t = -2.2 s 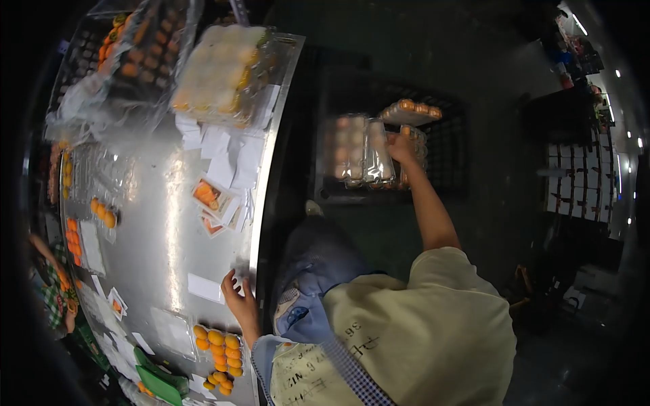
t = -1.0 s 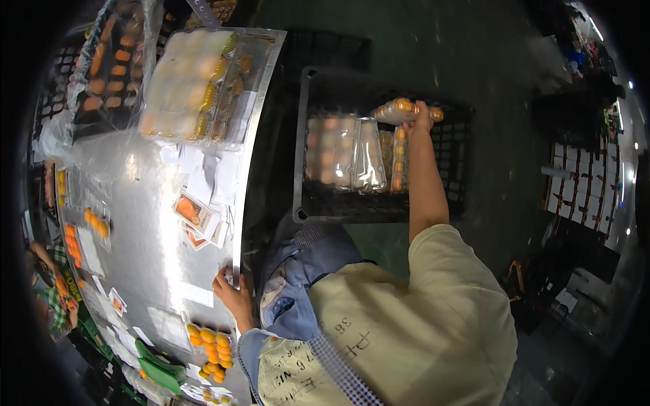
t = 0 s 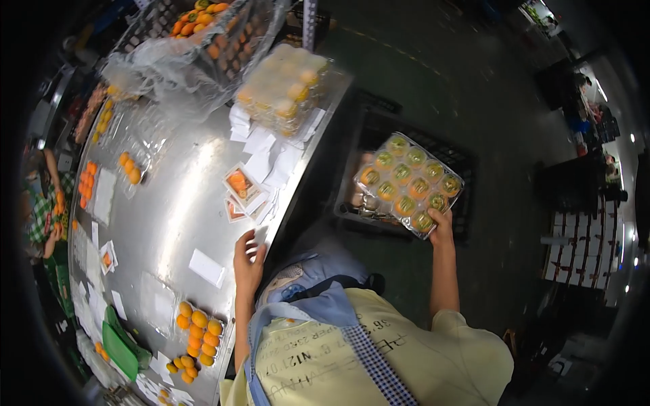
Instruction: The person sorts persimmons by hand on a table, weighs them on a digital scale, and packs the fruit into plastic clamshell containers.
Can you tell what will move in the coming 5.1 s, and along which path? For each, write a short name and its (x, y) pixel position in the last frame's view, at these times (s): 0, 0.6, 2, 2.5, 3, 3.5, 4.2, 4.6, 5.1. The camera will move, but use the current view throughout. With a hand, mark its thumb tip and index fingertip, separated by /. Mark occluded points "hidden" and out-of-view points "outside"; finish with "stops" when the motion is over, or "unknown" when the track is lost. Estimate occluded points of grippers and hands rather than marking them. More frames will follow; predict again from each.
clear plastic clamshell of persimmons: (409, 184) (219, 252) (191, 253) (205, 239) (201, 256) (200, 255) (204, 254) (191, 262) (184, 274)
left hand: (263, 247)/(253, 232) (199, 277)/(192, 263) (192, 298)/(183, 296) (178, 240)/(178, 240) (211, 285)/(215, 279) (214, 301)/(215, 300) (219, 296)/(218, 293) (213, 295)/(216, 296) (212, 300)/(214, 304)
right hand: (429, 210)/(432, 192) (241, 237)/(236, 213) (218, 293)/(211, 294) (222, 246)/(231, 246) (179, 248)/(182, 231) (214, 304)/(202, 306) (211, 303)/(203, 303) (174, 302)/(166, 302) (150, 277)/(146, 280)

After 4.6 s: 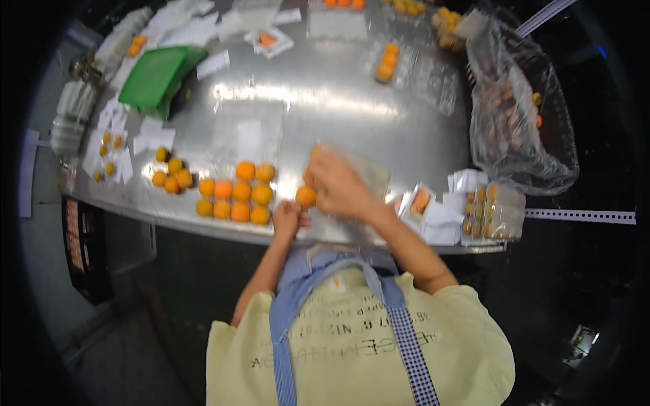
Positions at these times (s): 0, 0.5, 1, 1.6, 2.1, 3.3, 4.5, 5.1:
green persimmon: hidden hidden hidden hidden hidden (355, 166) (260, 209) (287, 245)
yellow-green persimmon: hidden hidden hidden hidden hidden (374, 167) (351, 166) (293, 224)
orange persimmon: hidden (314, 175) hidden hidden hidden (311, 188) stops
left hand: (298, 204)/(298, 206) (298, 208)/(291, 210) (356, 196)/(354, 198) (357, 192)/(360, 203) (363, 192)/(365, 196) (290, 196)/(291, 191) (248, 200)/(260, 191) (295, 221)/(305, 227)
right hand: (317, 191)/(314, 181) (346, 157)/(339, 151) (358, 188)/(361, 166) (380, 223)/(378, 224) (380, 221)/(381, 221) (378, 184)/(384, 167) (352, 174)/(353, 155) (307, 227)/(315, 205)

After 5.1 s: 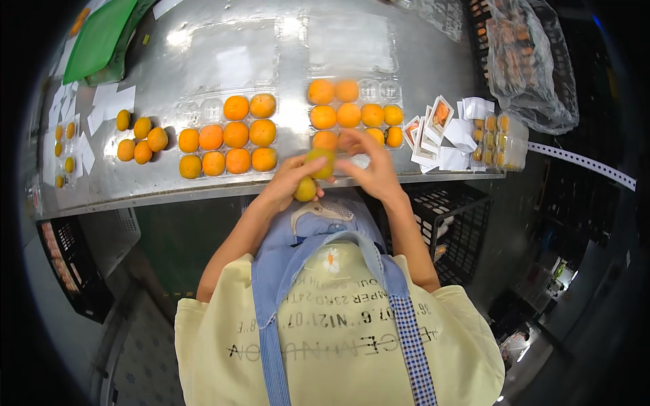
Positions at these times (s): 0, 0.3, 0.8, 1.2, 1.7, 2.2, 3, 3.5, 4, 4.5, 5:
green persimmon: (305, 189) (300, 190) (290, 223) (265, 234) (170, 264) (124, 269) (84, 233) (67, 220) (61, 204) (60, 197) (60, 197)
yellow-green persimmon: (320, 163) (314, 164) (295, 200) (259, 214) (152, 250) (107, 254) (75, 216) (60, 204) (56, 188) (58, 180) (59, 180)
yellow-orange persimmon: (349, 140) (349, 140) (349, 140) (349, 140) (314, 146) (121, 195) (67, 149) stops
yellow-orange persimmon: (374, 137) (373, 140) (374, 145) (354, 157) (323, 176) (133, 211) (71, 145) (72, 145) (72, 147) (62, 134) (64, 133)
left hand: (322, 159)/(329, 164) (310, 158)/(324, 163) (287, 199)/(304, 192) (250, 217)/(264, 202) (141, 260)/(151, 237) (101, 262)/(104, 250) (67, 222)/(72, 213) (53, 210)/(58, 203) (48, 193)/(53, 186) (48, 185)/(54, 178) (49, 184)/(54, 179)
right hand: (337, 165)/(343, 136) (375, 155)/(380, 131) (357, 155)/(365, 135) (350, 155)/(359, 132) (313, 159)/(311, 145) (105, 202)/(111, 201) (59, 166)/(61, 146) (64, 160)/(62, 145) (61, 156)/(62, 144) (52, 147)/(55, 126) (58, 140)/(55, 129)

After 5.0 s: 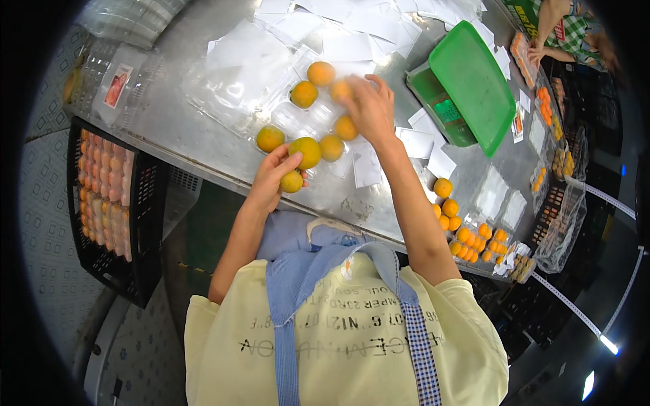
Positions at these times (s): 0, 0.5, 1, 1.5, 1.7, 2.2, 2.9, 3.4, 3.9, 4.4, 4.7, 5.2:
green persimmon: (291, 182) (298, 178) (279, 151) (288, 148) (288, 117) (283, 117) (290, 118) stops
yellow-green persimmon: (304, 153) (314, 144) (325, 110) stops
orange persimmon: (483, 229) (483, 229) (483, 229) (483, 229) (483, 229) (483, 229) (483, 229) (483, 229) (484, 229) (492, 236) (489, 242) (479, 245)
left hand: (300, 154)/(306, 149) (302, 151)/(307, 146) (273, 153)/(280, 134) (287, 153)/(279, 133) (258, 148)/(251, 134) (246, 150)/(244, 142) (332, 177)/(335, 183) (442, 238)/(440, 237) (458, 247)/(455, 243) (481, 247)/(479, 239) (499, 244)/(495, 237) (489, 246)/(485, 240)
right hand: (344, 99)/(351, 78) (318, 159)/(318, 126) (319, 123)/(334, 101) (293, 169)/(291, 135) (288, 135)/(294, 104) (285, 125)/(286, 111) (392, 205)/(392, 200) (466, 248)/(468, 245) (487, 238)/(492, 230) (495, 246)/(504, 232) (495, 254)/(507, 240) (487, 256)/(495, 244)

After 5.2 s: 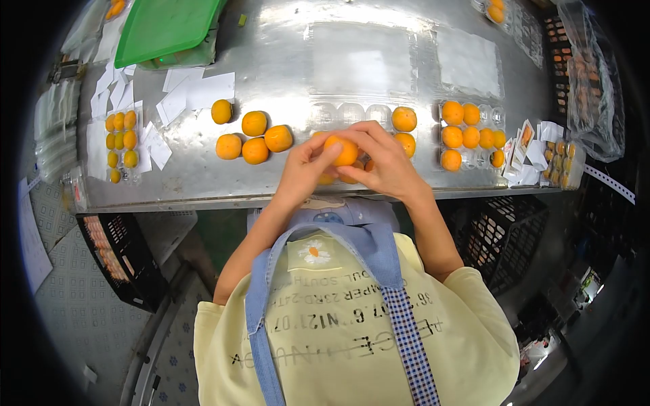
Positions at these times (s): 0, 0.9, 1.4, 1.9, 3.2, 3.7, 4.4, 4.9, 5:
orange persimmon: (341, 150) (379, 117) stops
orange persimmon: (452, 137) (452, 137) (452, 137) (453, 137) (374, 157) (366, 157) (363, 117) (349, 117) (351, 117)
left hand: (338, 144)/(344, 136) (294, 151)/(298, 143) (307, 152)/(310, 145) unknown
right hand: (346, 166)/(343, 134) (382, 128)/(385, 106) (391, 130)/(397, 109) (450, 144)/(468, 135) (381, 183)/(392, 142) (389, 160)/(388, 136) (371, 132)/(373, 105) (356, 131)/(356, 107) (362, 131)/(365, 105)

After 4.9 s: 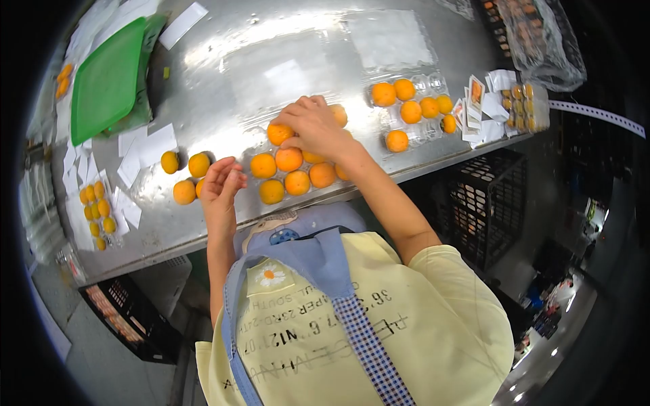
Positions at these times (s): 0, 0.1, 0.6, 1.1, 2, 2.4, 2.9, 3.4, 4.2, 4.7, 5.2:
clear plastic clamshell with white label: (300, 145) (300, 145) (300, 145) (300, 145) (300, 145) (300, 145) (300, 145) (300, 145) (300, 145) (309, 136) (311, 134)
yellow-orange persimmon: (449, 124) (449, 124) (449, 124) (448, 124) (405, 127) (299, 157) (297, 167) (270, 169) (246, 142) stops
left hand: (235, 172)/(233, 159) (238, 171)/(236, 158) (251, 166)/(251, 156) (256, 170)/(256, 161) (300, 171)/(300, 152) (294, 174)/(291, 139) (289, 169)/(295, 146) (249, 163)/(258, 146) (224, 163)/(220, 153) (259, 203)/(259, 202) (247, 203)/(245, 199)
right hand: (285, 145)/(277, 122) (289, 143)/(283, 118) (401, 143)/(422, 137) (450, 128)/(455, 125) (400, 143)/(426, 119) (330, 163)/(343, 132) (308, 175)/(305, 147) (276, 186)/(266, 151) (287, 109)/(288, 85) (335, 81)/(339, 81) (346, 82)/(346, 83)

